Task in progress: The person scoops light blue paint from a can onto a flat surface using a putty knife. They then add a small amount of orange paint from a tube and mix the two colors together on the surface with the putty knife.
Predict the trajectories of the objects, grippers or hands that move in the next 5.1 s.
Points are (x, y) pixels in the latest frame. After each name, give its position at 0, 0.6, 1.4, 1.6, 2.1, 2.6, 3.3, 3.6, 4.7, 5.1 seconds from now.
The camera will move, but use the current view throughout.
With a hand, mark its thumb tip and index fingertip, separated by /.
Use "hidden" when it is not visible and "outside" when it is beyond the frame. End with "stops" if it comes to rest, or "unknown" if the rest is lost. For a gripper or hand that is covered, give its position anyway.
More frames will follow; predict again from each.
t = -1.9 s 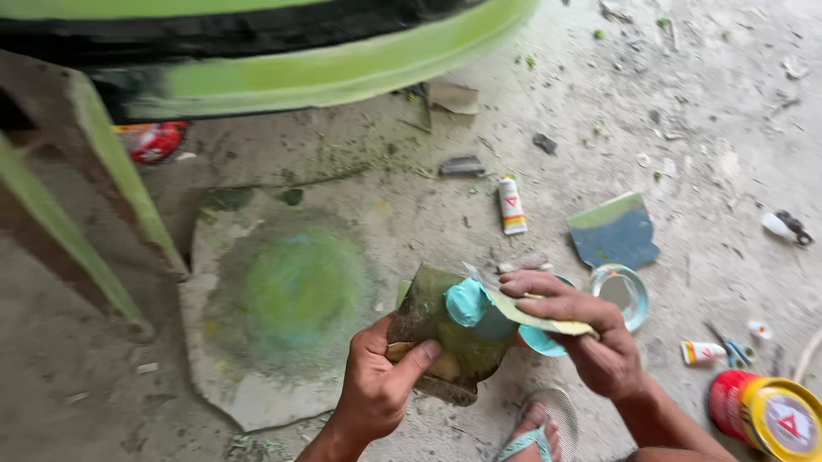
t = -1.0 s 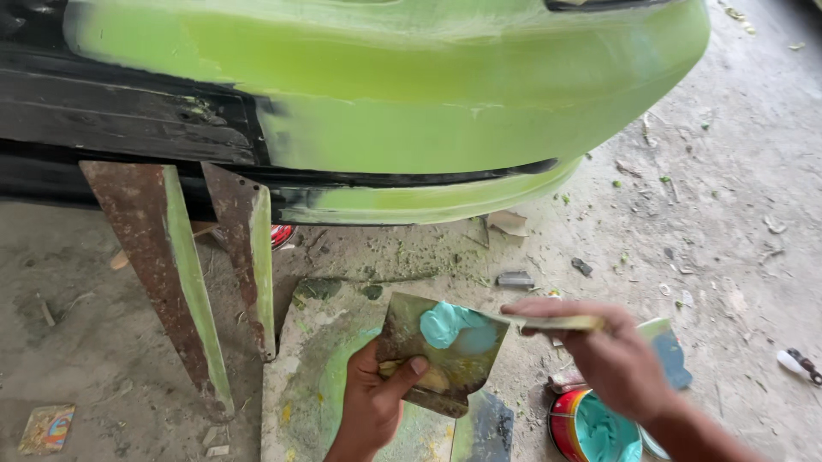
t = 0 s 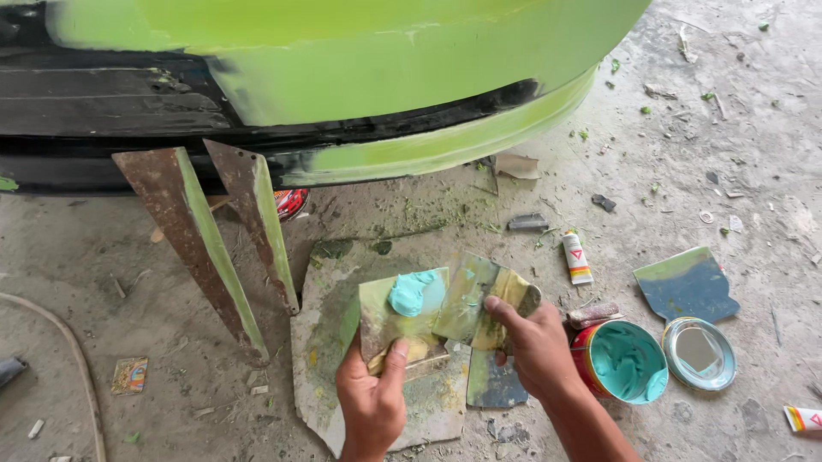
putty knife with yellowish grip: (402, 321) (447, 366) (441, 357) (435, 353) (422, 343) (423, 344) (387, 333) (424, 390) (385, 381) (375, 379)
putty knife with yellowish grip: (485, 304) (477, 319) (515, 297) (523, 298) (524, 307) (505, 315) (491, 288) (415, 337) (380, 332) (371, 331)
left hand: (400, 347)/(392, 320) (450, 366)/(439, 314) (432, 368)/(428, 345) (426, 363)/(424, 352) (408, 355)/(408, 333) (412, 354)/(412, 332) (382, 357)/(379, 339) (411, 408)/(405, 374) unknown
right hand: (488, 302)/(484, 309) (480, 316)/(475, 322) (529, 300)/(504, 302) (535, 294)/(517, 287) (536, 309)/(517, 304) (506, 320)/(490, 306) (498, 310)/(486, 289) (432, 362)/(423, 356) (724, 312)/(727, 309) (713, 332)/(717, 327)

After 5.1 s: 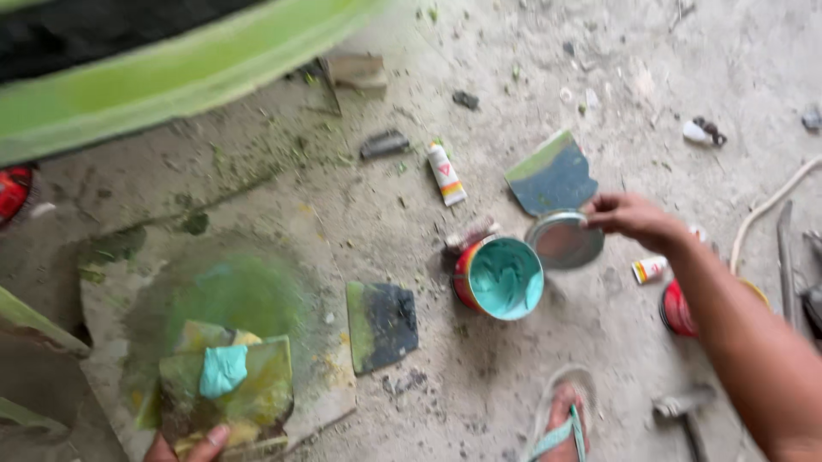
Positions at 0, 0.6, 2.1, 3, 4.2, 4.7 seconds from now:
putty knife with yellowish grip: (229, 395) (237, 369) (223, 393) (287, 312) hidden hidden
putty knife with yellowish grip: (205, 339) (217, 303) (361, 330) (147, 452) hidden hidden
red can of light blue paint: (498, 277) (494, 275) (603, 258) stops
yellow can lid with silver underside: (564, 240) (509, 272) (620, 255) stops
white tube of orange paint: (444, 175) (444, 175) (444, 175) (444, 175) (444, 175) (449, 154)
left hand: (222, 428)/(205, 391) (228, 397)/(189, 348) (216, 426)/(215, 390) outside/(155, 448) unknown
right hand: (581, 226)/(584, 220) (493, 317)/(505, 315) (363, 317)/(362, 299) (295, 316)/(288, 298) (307, 337)/(301, 321) (441, 169)/(453, 156)

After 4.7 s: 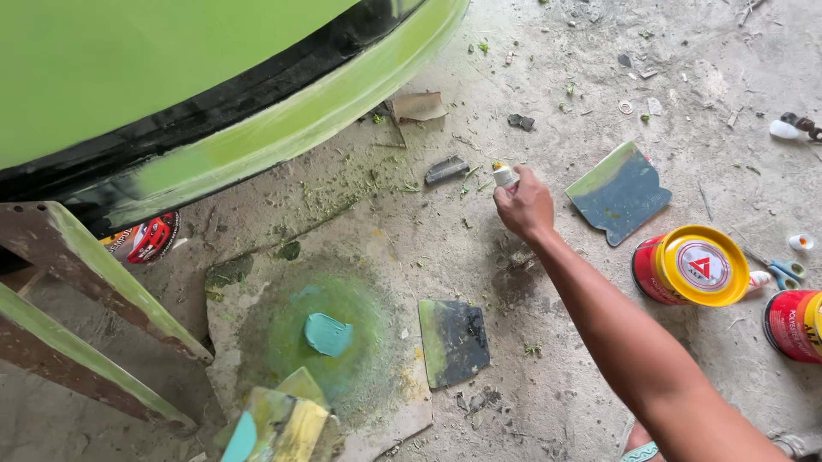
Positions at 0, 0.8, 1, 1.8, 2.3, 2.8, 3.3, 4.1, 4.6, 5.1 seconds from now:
putty knife with yellowish grip: hidden (238, 441) (234, 438) (242, 436) (233, 442) (232, 441) (230, 455) outside stops
white tube of orange paint: (506, 177) (395, 302) (436, 236) (448, 223) (464, 218) (452, 221) (338, 332) (313, 342) stops
right hand: (500, 192)/(510, 179) (397, 300)/(381, 298) (430, 241)/(424, 234) (463, 239)/(464, 238) (507, 214)/(510, 229) (449, 232)/(452, 206) (343, 344)/(345, 332) (324, 339)/(337, 330) stops

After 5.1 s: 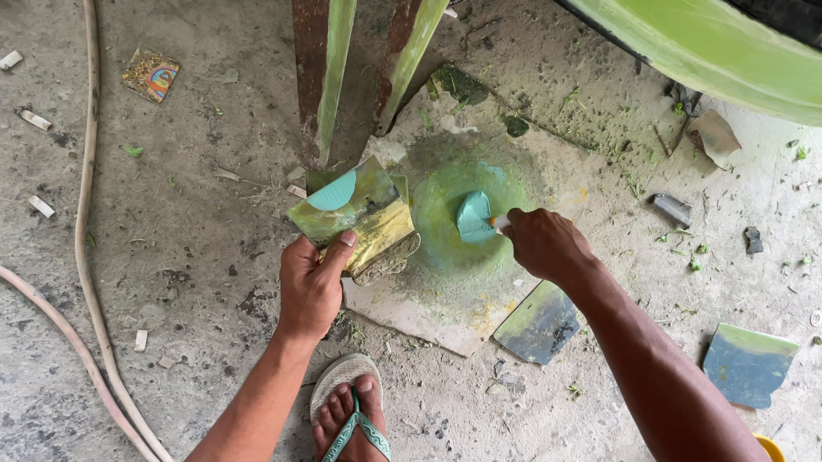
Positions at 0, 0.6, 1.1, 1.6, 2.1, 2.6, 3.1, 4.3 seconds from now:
putty knife with yellowish grip: (355, 218) (352, 218) (363, 221) (494, 299) (510, 281) (604, 286) (591, 281) (574, 292)
putty knife with yellowish grip: (390, 246) (389, 246) (396, 256) (515, 263) (470, 280) (495, 299) (502, 298) (473, 273)
white tube of orange paint: (502, 223) (502, 224) (532, 232) (650, 268) stops
left hand: (347, 235)/(355, 234) (345, 236)/(355, 236) (354, 245)/(363, 242) (481, 307)/(496, 295) (484, 301)/(478, 295) (476, 296)/(482, 270) (480, 289)/(490, 256) (455, 272)/(464, 242)
right hand: (513, 228)/(516, 231) (520, 233)/(522, 231) (545, 239)/(546, 242) (531, 298)/(507, 279) (538, 309)/(539, 325) (608, 304)/(613, 290) (624, 323)/(573, 297) (594, 301)/(564, 279)

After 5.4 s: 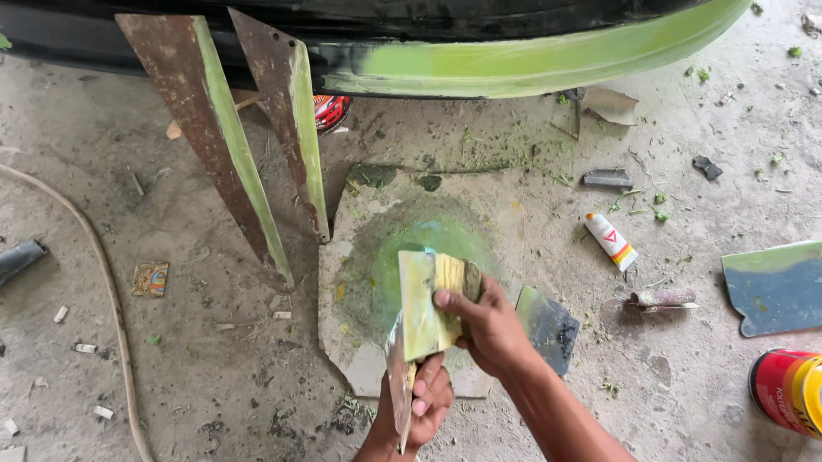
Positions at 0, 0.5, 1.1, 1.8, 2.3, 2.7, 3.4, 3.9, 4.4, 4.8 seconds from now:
putty knife with yellowish grip: (434, 302) (502, 291) (467, 301) (465, 288) (440, 268) (428, 262) (431, 272) (434, 268) (435, 272) (446, 275)
putty knife with yellowish grip: (401, 379) (381, 316) (428, 340) (310, 318) (315, 310) (301, 320) (299, 312) (307, 310) (307, 317) (311, 307)
left hand: (405, 343)/(440, 344) (375, 335)/(366, 313) (432, 357)/(415, 307) (311, 333)/(297, 315) (314, 326)/(300, 305) (300, 336)/(283, 312) (296, 330)/(282, 306) (305, 329)/(293, 306) stops
right hand: (434, 298)/(443, 282) (505, 291)/(505, 278) (468, 298)/(504, 304) (469, 286)/(472, 292) (444, 266)/(443, 272) (441, 264)/(411, 252) (438, 293)/(415, 281) (441, 294)/(421, 282) (450, 289)/(420, 279) (462, 298)/(431, 280)

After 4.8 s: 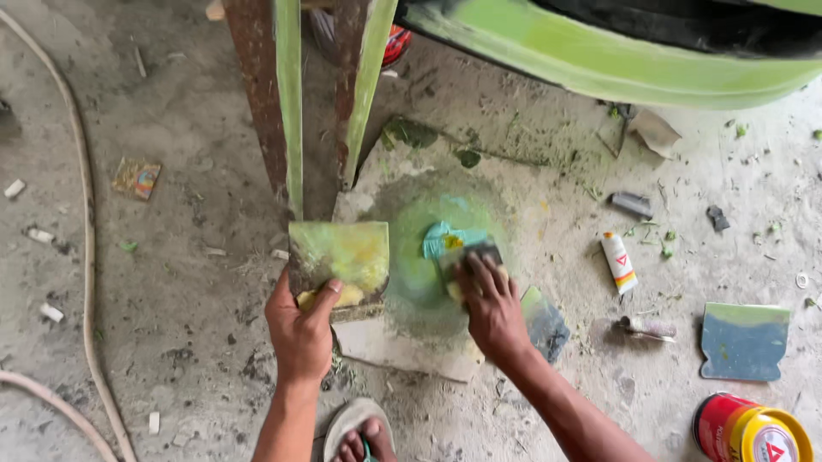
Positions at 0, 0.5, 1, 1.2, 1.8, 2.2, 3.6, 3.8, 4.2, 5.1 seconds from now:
putty knife with yellowish grip: (470, 267) (433, 242) (464, 251) (457, 272) (449, 254) (452, 258) (453, 259) (455, 256) (459, 269) (432, 265)
putty knife with yellowish grip: (339, 267) (319, 277) (303, 272) (308, 271) (298, 280) (310, 272) (335, 274) (336, 277) (344, 277) (328, 282)
left hand: (332, 286)/(319, 255) (320, 293)/(311, 277) (305, 286)/(297, 278) (309, 285)/(303, 276) (299, 295)/(291, 283) (308, 293)/(295, 263) (332, 292)/(326, 269) (331, 291)/(324, 266) (336, 292)/(329, 267) (322, 290)/(314, 270)
right hand: (480, 294)/(455, 268) (448, 272)/(428, 264) (473, 270)/(469, 267) (454, 272)/(452, 276) (459, 274)/(434, 253) (460, 288)/(435, 268) (455, 290)/(438, 265) (460, 282)/(440, 260) (462, 287)/(443, 269) (444, 295)/(419, 279)

